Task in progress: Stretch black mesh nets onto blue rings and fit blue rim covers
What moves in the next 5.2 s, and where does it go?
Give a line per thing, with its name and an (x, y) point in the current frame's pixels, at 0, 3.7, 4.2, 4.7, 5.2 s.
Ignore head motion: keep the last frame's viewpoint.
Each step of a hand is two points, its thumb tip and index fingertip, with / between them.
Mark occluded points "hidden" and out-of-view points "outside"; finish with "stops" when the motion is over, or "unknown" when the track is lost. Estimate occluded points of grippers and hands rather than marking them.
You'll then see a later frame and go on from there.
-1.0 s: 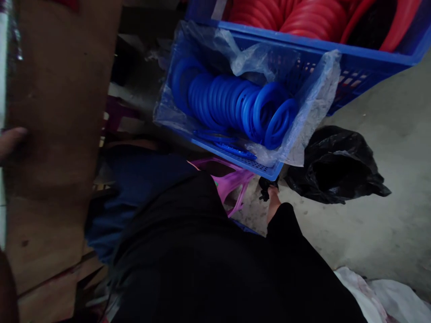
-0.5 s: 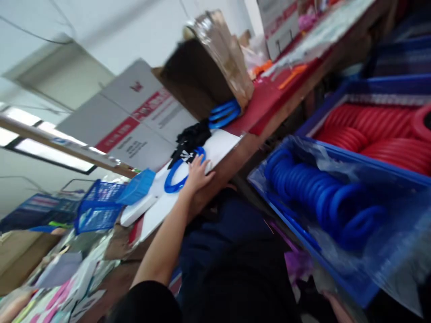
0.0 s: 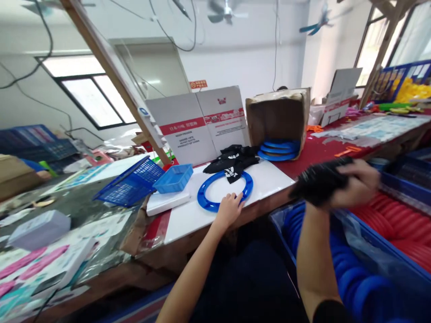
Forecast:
crumpled black mesh netting: (321, 182) (280, 137) (243, 158) stops
left hand: (243, 201)/(242, 194) (233, 211)/(235, 204) (231, 210)/(233, 204) unknown
right hand: (339, 161)/(330, 158) (253, 142)/(265, 134) (246, 165)/(242, 164) (249, 169)/(245, 169) (249, 170)/(245, 169)

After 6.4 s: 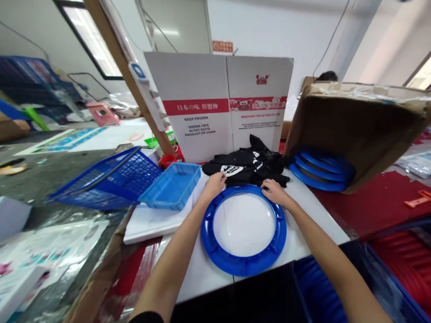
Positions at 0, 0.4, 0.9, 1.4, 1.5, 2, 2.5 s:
blue plastic ring: (244, 230) (244, 230) (244, 230) (244, 230) (244, 230) (246, 235) (255, 242)
black mesh net with Throw Ball logo: (230, 170) (231, 172) (225, 174) (234, 205) (242, 234) (254, 248) (263, 261)
left hand: (225, 176)/(227, 178) (225, 175)/(228, 176) (215, 160)/(218, 162) (237, 170)/(235, 179) (249, 196)/(247, 203) (231, 194)/(233, 193) (231, 198)/(229, 191)
right hand: (263, 189)/(260, 189) (263, 191)/(259, 191) (265, 190)/(261, 188) (252, 197)/(245, 188) (250, 206)/(249, 207) (254, 224)/(265, 226) (264, 240)/(270, 241)

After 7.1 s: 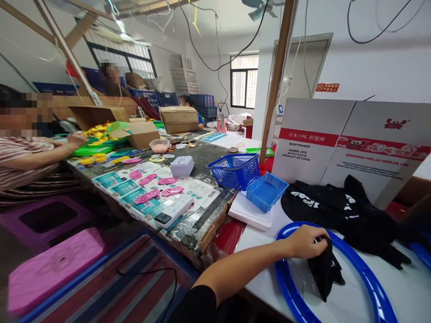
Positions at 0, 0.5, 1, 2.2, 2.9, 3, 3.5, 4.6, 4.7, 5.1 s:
black mesh net with Throw Ball logo: (325, 266) (326, 252) (323, 257) (347, 286) (344, 292) (347, 301) (331, 305) (321, 277) (319, 271) (312, 273)
left hand: (323, 244)/(331, 245) (320, 229)/(320, 224) (314, 215)/(333, 215) (324, 218)/(329, 228) (325, 271)/(340, 250) (332, 284)/(346, 262) (309, 254)/(316, 248) (302, 264)/(310, 250) (301, 269)/(313, 257) (306, 305)/(317, 265)

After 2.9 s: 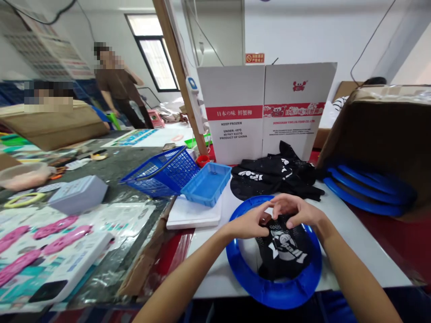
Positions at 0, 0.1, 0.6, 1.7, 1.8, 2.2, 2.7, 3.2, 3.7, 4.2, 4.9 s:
blue plastic ring: (273, 251) (273, 251) (273, 251) (273, 251) (273, 251) (273, 251) (273, 251) (263, 260) (260, 260) stops
black mesh net with Throw Ball logo: (283, 249) (285, 256) (277, 263) (274, 238) (273, 233) (267, 238) (263, 245) (262, 254) stops
left hand: (269, 239)/(279, 212) (273, 248)/(284, 220) (257, 228)/(263, 219) (259, 235)/(264, 219) (260, 238)/(268, 223) (267, 268)/(271, 229) (259, 217)/(260, 212) (257, 219)/(256, 221) (259, 218)/(258, 219) (257, 213)/(260, 213) (256, 215)/(263, 214)
right hand: (289, 231)/(271, 203) (299, 236)/(276, 207) (291, 236)/(268, 210) (272, 210)/(273, 213) (271, 210)/(273, 212) (268, 213)/(270, 213) (262, 215)/(264, 215) (264, 217)/(263, 220) (265, 219)/(265, 224) (268, 214)/(268, 217) (269, 213)/(270, 217)

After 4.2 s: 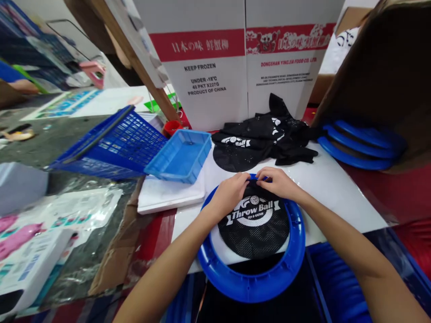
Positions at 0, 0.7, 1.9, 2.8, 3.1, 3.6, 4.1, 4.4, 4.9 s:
left hand: (246, 182)/(249, 182) (244, 185)/(252, 182) (240, 185)/(249, 184) (249, 232)/(252, 217) (250, 247)/(254, 242) (250, 209)/(252, 195) (251, 217)/(248, 192) (248, 191)/(247, 188) (246, 189)/(246, 190)
right hand: (258, 182)/(258, 185) (259, 180)/(260, 185) (262, 184)/(265, 188) (263, 177)/(262, 180) (257, 181)/(259, 183) (263, 183)/(257, 183) (262, 183)/(257, 182) (258, 183)/(250, 187) (252, 189)/(250, 190)

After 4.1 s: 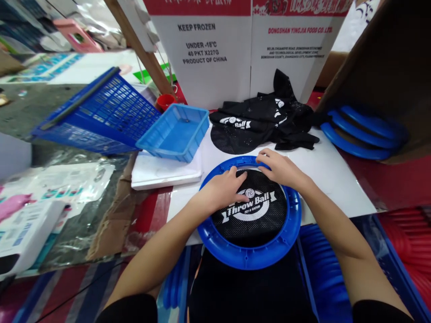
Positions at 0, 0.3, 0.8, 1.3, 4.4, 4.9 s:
blue plastic ring: (249, 212) (249, 211) (248, 213) (249, 214) (256, 176) (258, 182)
black mesh net with Throw Ball logo: (249, 207) (249, 206) (249, 208) (249, 201) (257, 174) (258, 183)
left hand: (247, 198)/(245, 175) (246, 173)/(244, 171) (243, 171)/(244, 173) (242, 167)/(244, 168) (257, 197)/(258, 193) (261, 214)/(261, 210)
right hand: (260, 166)/(255, 165) (256, 166)/(248, 170) (249, 172)/(247, 173) (249, 161)/(250, 163) unknown

